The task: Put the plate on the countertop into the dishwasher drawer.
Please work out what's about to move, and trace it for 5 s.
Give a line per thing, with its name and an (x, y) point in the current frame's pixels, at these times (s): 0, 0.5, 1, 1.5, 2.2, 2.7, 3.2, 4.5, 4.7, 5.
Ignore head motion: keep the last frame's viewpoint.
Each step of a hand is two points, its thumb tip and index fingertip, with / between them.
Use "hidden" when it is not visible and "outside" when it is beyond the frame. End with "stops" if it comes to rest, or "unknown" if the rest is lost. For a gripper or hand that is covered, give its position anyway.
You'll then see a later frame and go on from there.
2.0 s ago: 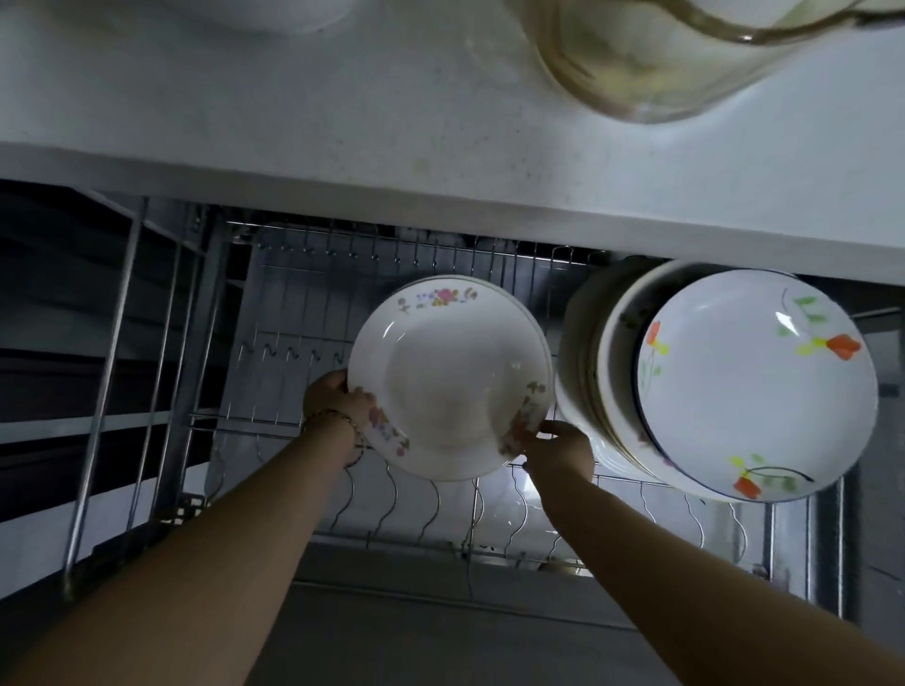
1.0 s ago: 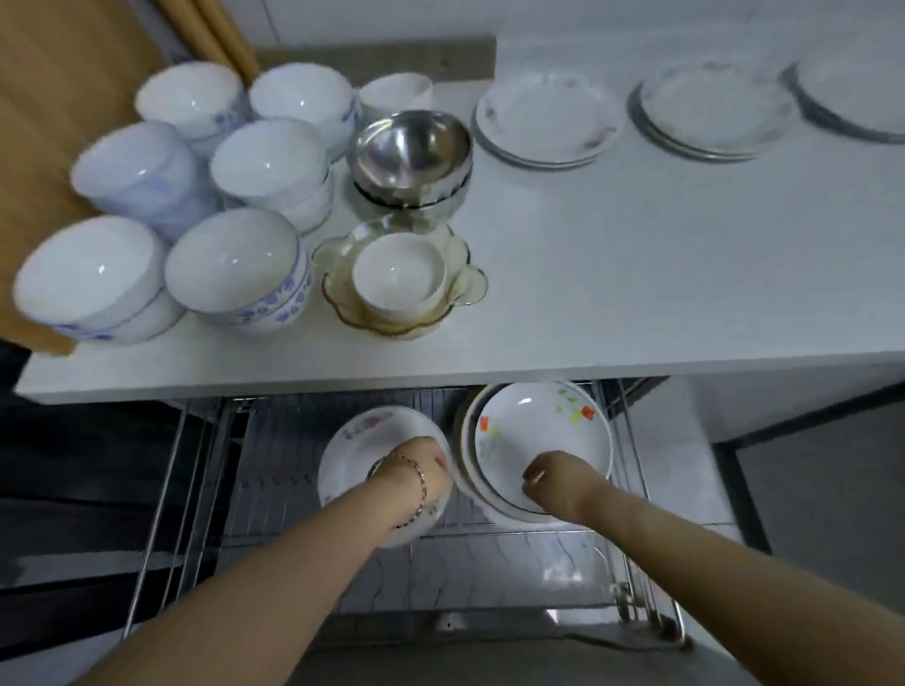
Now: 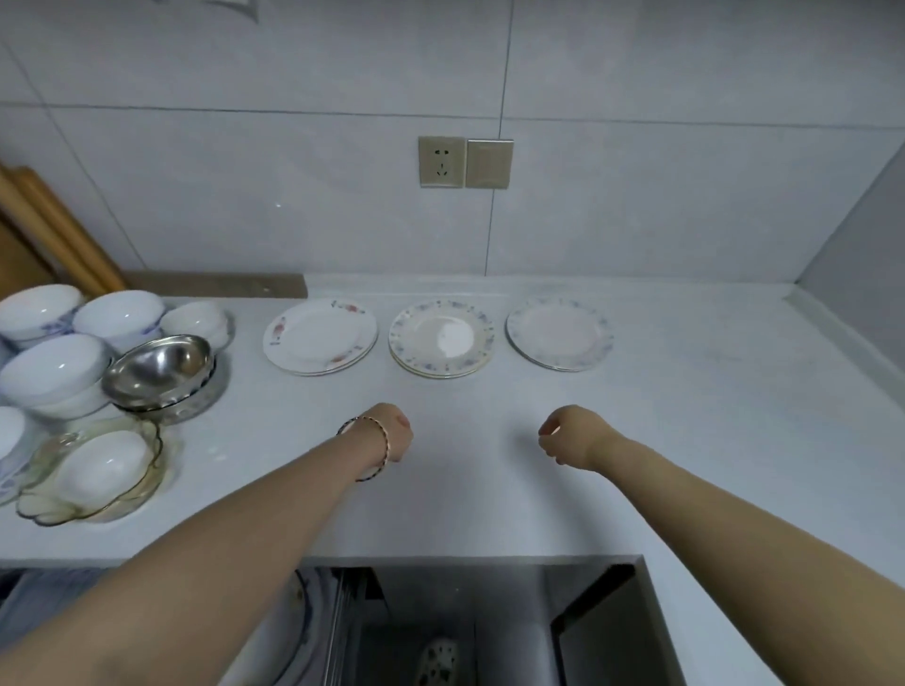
cream plates with blue floral rim: (441, 338) (442, 338) (446, 357) (460, 408) outside outside (100, 672) (101, 619) stops
left hand: (402, 437)/(405, 434) (408, 341)/(397, 343) (399, 366)/(398, 362) (403, 437)/(404, 414) outside outside outside (147, 627)/(178, 611) (288, 625)/(312, 617) (438, 572)/(452, 568)
right hand: (551, 438)/(550, 444) (489, 338)/(503, 345) (483, 358)/(483, 356) (520, 418)/(518, 418) outside outside outside (250, 655)/(267, 660) (419, 646)/(406, 675) (603, 602)/(590, 588)

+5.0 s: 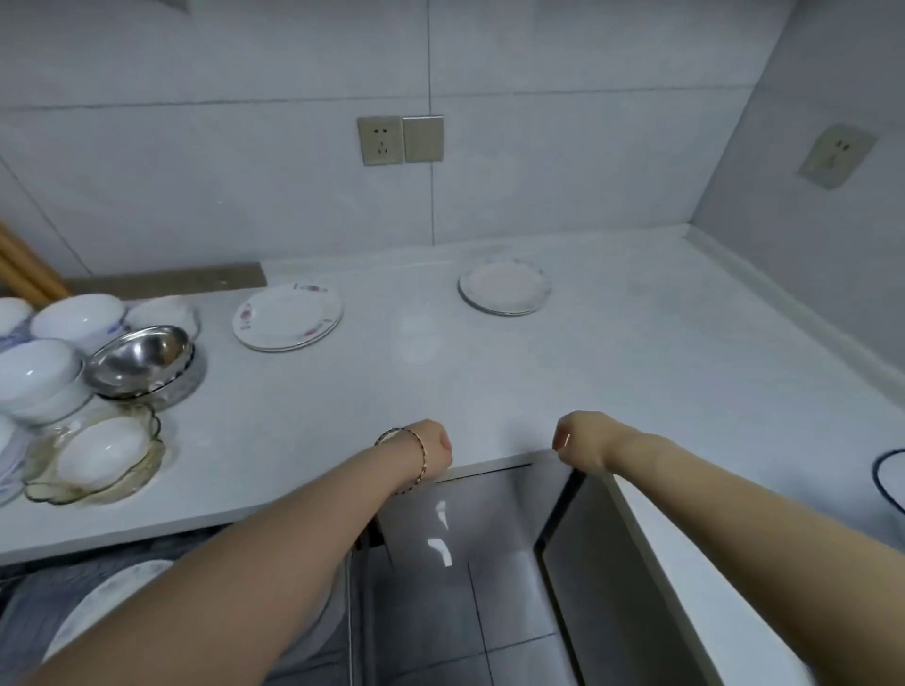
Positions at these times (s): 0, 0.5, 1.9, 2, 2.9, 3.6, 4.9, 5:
white plates with pale blue floral rim: (505, 286) (505, 286) (488, 322) (481, 339) outside (101, 648) (84, 622) (84, 622)
left hand: (440, 455)/(449, 456) (464, 345)/(466, 348) (451, 350)/(450, 340) (443, 373)/(441, 361) outside outside (120, 627)/(140, 628) (169, 593)/(190, 581)
right hand: (566, 445)/(556, 446) (577, 340)/(571, 337) (538, 328)/(536, 332) (536, 343)/(534, 347) (190, 679)/(204, 659) (158, 665)/(181, 642) (200, 634)/(225, 632) (251, 600)/(271, 593)

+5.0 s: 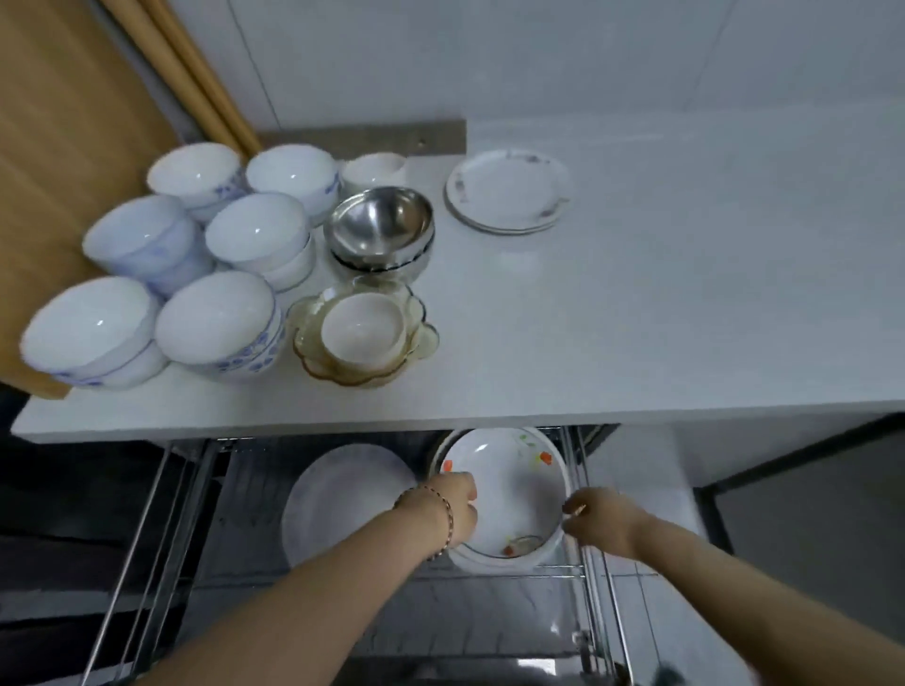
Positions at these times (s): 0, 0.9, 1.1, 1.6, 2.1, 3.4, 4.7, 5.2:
white plates with pink flowers: (509, 191) (509, 191) (509, 191) (519, 195) (550, 206) (573, 645) (350, 519) (356, 511)
left hand: (471, 500)/(473, 488) (671, 280)/(658, 283) (591, 250)/(588, 246) (499, 223)/(481, 215) (520, 232)/(501, 222) outside (286, 547)/(286, 543) (291, 553)/(285, 512)
right hand: (562, 525)/(564, 516) (856, 238)/(833, 248) (755, 204)/(740, 221) (575, 181)/(578, 189) (619, 196)/(607, 200) (703, 627)/(670, 600) (400, 555)/(397, 561) (404, 550)/(408, 543)

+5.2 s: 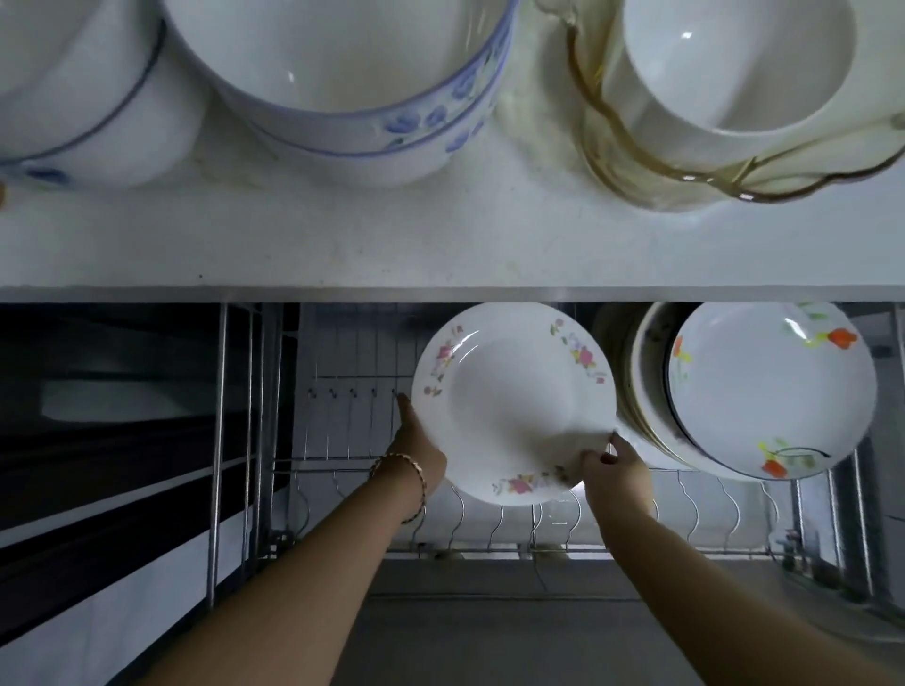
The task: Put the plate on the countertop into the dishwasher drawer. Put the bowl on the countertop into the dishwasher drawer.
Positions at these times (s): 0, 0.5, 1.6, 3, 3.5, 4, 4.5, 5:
plate stack with orange flower pattern: (771, 389) (771, 389) (771, 389) (771, 389) (771, 389) (771, 389) (771, 389) (718, 365)
amber glass dish holding a small white bowl: (733, 78) (733, 78) (435, 479) (340, 348) stops
stacked white bowls with blue leaf pattern: (346, 71) (346, 71) (346, 71) (346, 71) (371, 18) (831, 553) (864, 598) (825, 556)
left hand: (429, 453)/(403, 394) (660, 139)/(613, 140) (231, 477)/(215, 433) (233, 411)/(247, 380) (267, 56)/(274, 48) (662, 550)/(714, 436) (780, 594)/(754, 525) (654, 458)/(648, 452)
right hand: (588, 454)/(583, 440) outside/(858, 184) (517, 537)/(495, 453) (377, 406)/(359, 419) (430, 103)/(436, 72) outside outside/(868, 495) (880, 520)/(819, 464)

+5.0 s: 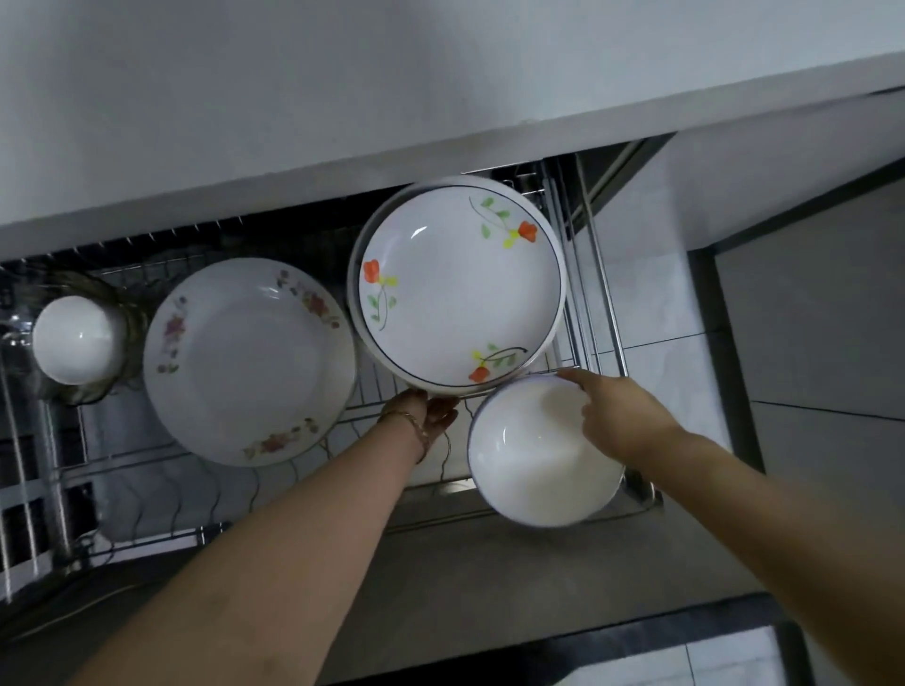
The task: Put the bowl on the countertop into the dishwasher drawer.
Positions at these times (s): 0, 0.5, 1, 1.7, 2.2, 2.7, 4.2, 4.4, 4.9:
stacked white bowls with blue leaf pattern: (546, 450) (543, 450) (533, 446) (550, 444) (488, 420) stops
stacked white bowls with blue rims: outside outside outside outside outside outside (556, 454) stops
left hand: (430, 391)/(439, 386) (430, 385)/(438, 382) (425, 377)/(438, 383) (492, 428)/(496, 411) (421, 448)/(430, 445) outside (474, 458)/(482, 406) (492, 448)/(492, 399) (491, 449)/(489, 397)
right hand: (591, 404)/(552, 363) (590, 408)/(550, 373) (571, 401)/(538, 368) (565, 382)/(548, 368) (555, 422)/(544, 400) outside (615, 405)/(579, 368) (611, 390)/(575, 358) (598, 385)/(566, 353)

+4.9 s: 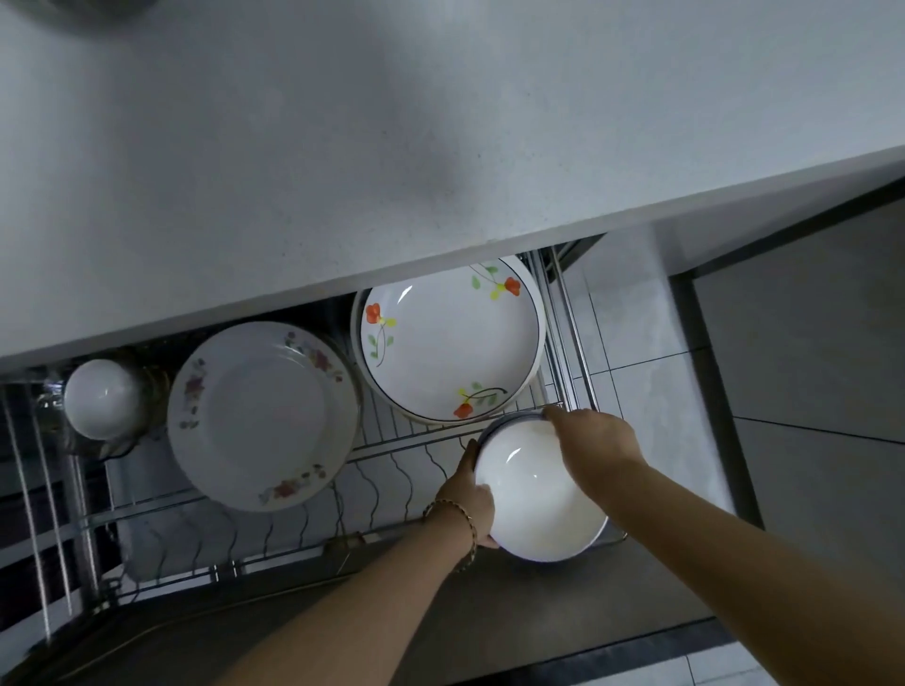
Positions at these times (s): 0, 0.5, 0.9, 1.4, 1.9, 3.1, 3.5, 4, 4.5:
stacked stainless steel bowls: outside outside outside outside outside (169, 536) stops
stacked white bowls with blue rims and flowers: outside outside outside outside outside outside outside outside (98, 454)
left hand: (482, 488)/(479, 438) (366, 426)/(382, 431) outside outside outside (21, 523)/(50, 493) outside outside outside/(7, 426)
right hand: (574, 428)/(546, 398) (421, 401)/(423, 383) outside/(90, 23) outside/(29, 53) outside (139, 527)/(171, 512) outside outside (138, 437)/(153, 418)

